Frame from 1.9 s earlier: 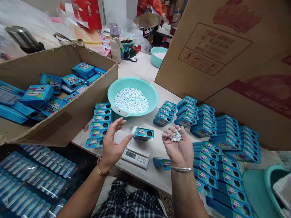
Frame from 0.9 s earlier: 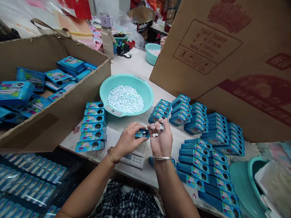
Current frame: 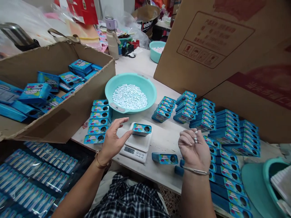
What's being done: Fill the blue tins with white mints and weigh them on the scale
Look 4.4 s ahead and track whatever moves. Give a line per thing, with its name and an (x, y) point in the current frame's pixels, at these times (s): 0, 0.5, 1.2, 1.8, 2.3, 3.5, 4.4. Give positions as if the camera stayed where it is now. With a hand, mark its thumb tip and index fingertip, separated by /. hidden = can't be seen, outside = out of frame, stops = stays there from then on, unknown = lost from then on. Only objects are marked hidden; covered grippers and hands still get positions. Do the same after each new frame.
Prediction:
blue mint tin: (142, 130) (144, 129) (167, 132) (142, 133) (140, 133) (140, 132) hidden
handful of white mints: (195, 137) (171, 133) (167, 133) (177, 134) (184, 134) (159, 124) (161, 128)
left hand: (131, 130)/(129, 119) (145, 133)/(142, 125) (162, 136)/(172, 120) (139, 137)/(136, 122) (99, 147)/(97, 138) (136, 135)/(134, 123) (159, 131)/(161, 128)
right hand: (196, 128)/(197, 132) (176, 126)/(175, 129) (171, 125)/(172, 127) (179, 125)/(180, 130) (187, 126)/(185, 129) (165, 112)/(160, 117) (165, 117)/(165, 121)

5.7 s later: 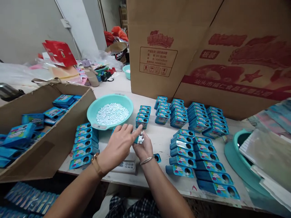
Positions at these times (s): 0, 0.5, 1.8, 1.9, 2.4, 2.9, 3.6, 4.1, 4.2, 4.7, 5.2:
blue mint tin: (136, 139) (134, 138) (114, 145) (114, 145) (118, 144) (131, 137) (127, 137) (126, 137) (126, 138) (122, 142) (117, 145)
handful of white mints: (141, 139) (139, 139) (151, 137) (151, 137) (145, 138) (143, 140) (141, 140) (140, 139) (140, 139) (153, 138) (152, 136)
left hand: (129, 137)/(143, 126) (129, 138)/(140, 125) (87, 150)/(88, 142) (89, 150)/(90, 142) (120, 149)/(115, 136) (129, 138)/(137, 125) (126, 139)/(135, 125) (125, 139)/(133, 124) (125, 139)/(133, 124) (124, 145)/(122, 136) (89, 145)/(96, 133)
right hand: (142, 129)/(142, 131) (140, 131)/(139, 132) (151, 126)/(150, 128) (151, 126)/(150, 129) (147, 128)/(146, 130) (143, 130)/(143, 131) (143, 131)/(142, 132) (143, 130)/(141, 132) (142, 131)/(141, 132) (154, 129)/(153, 131) (151, 128)/(151, 129)

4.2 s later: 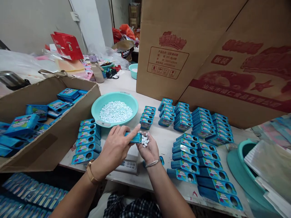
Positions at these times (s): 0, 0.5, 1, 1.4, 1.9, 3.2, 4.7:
blue mint tin: (135, 138) (126, 141) (122, 145) (122, 145) (130, 148) (131, 144) (123, 146)
handful of white mints: (145, 140) (157, 140) (157, 139) (158, 139) (147, 140) (158, 140) (172, 143)
left hand: (132, 140)/(142, 125) (128, 145)/(126, 135) (95, 142)/(102, 130) (99, 144)/(107, 133) (134, 147)/(137, 138) (133, 140)/(138, 136) (123, 144)/(123, 130)
right hand: (147, 132)/(146, 133) (159, 132)/(159, 133) (157, 130)/(157, 132) (157, 129)/(157, 131) (150, 129)/(149, 132) (160, 131)/(161, 133) (171, 132)/(175, 133)

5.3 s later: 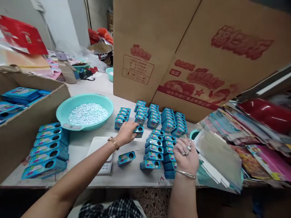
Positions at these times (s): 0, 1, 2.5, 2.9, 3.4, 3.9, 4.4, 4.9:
blue mint tin: (126, 158) (104, 144) (104, 144) (102, 144) (100, 144) (100, 144) (103, 144) (103, 144)
handful of white mints: (188, 149) (170, 142) (106, 135) (119, 127) (140, 137) (131, 134) (128, 135) (127, 140)
left hand: (136, 134)/(139, 128) (103, 147)/(104, 135) (107, 145)/(106, 137) (105, 145)/(103, 134) (66, 148)/(64, 138) (88, 146)/(91, 139) (96, 144)/(102, 141) (92, 144)/(100, 145)
right hand: (189, 139)/(191, 143) (170, 133)/(174, 135) (113, 121)/(111, 126) (122, 121)/(118, 124) (140, 130)/(139, 132) (133, 129)/(131, 131) (129, 129)/(128, 131) (127, 132)/(127, 135)

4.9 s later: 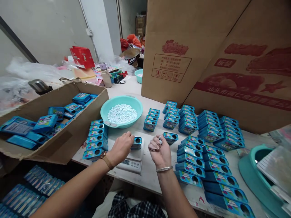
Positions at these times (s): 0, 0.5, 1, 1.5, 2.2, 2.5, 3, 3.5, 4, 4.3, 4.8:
blue mint tin: (135, 142) (135, 143) (135, 143) (136, 143) (144, 143) (144, 140) (165, 149) (168, 148) (163, 151) stops
blue mint tin: (151, 119) (151, 119) (151, 119) (151, 119) (151, 119) (151, 119) (151, 119) (151, 119) (151, 119) (153, 118) (150, 124)
handful of white mints: (160, 142) (153, 145) (169, 149) (159, 147) (155, 146) (165, 146) (209, 156) (210, 157) (220, 163) (218, 161) (215, 162)
left hand: (127, 141)/(133, 143) (144, 137)/(146, 137) (110, 128)/(113, 130) (135, 147)/(131, 135) (145, 145)/(148, 131) (148, 144)/(145, 133) (168, 153)/(165, 143) (171, 154)/(181, 147) (160, 134)/(157, 119) (151, 126)/(156, 115) (147, 131)/(154, 119)
right hand: (160, 134)/(159, 137) (155, 136)/(156, 139) (168, 142)/(170, 143) (162, 139)/(163, 140) (159, 139)/(158, 140) (171, 139)/(170, 140) (212, 149)/(215, 151) (215, 150)/(217, 153) (224, 155)/(227, 158) (222, 153)/(225, 157) (217, 152)/(221, 155)

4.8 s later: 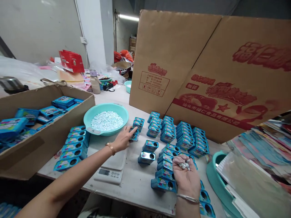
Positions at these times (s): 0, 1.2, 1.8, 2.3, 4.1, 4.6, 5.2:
blue mint tin: (134, 132) (113, 145) (113, 145) (129, 164) (143, 155) stops
blue mint tin: (133, 137) (84, 173) (84, 168) (84, 168) (84, 168) (84, 168) (116, 151)
handful of white mints: (184, 165) (139, 142) (138, 140) (180, 155) (162, 152) (139, 145) (125, 141)
left hand: (130, 139)/(137, 127) (86, 174)/(86, 162) (90, 170)/(85, 154) (124, 165)/(132, 159) (82, 149)/(45, 135) (81, 157)/(63, 145) (117, 153)/(117, 140)
right hand: (186, 157)/(189, 159) (140, 136)/(139, 138) (140, 134)/(137, 136) (179, 147)/(180, 150) (161, 146)/(164, 148) (140, 136)/(141, 140) (129, 129)/(128, 133)

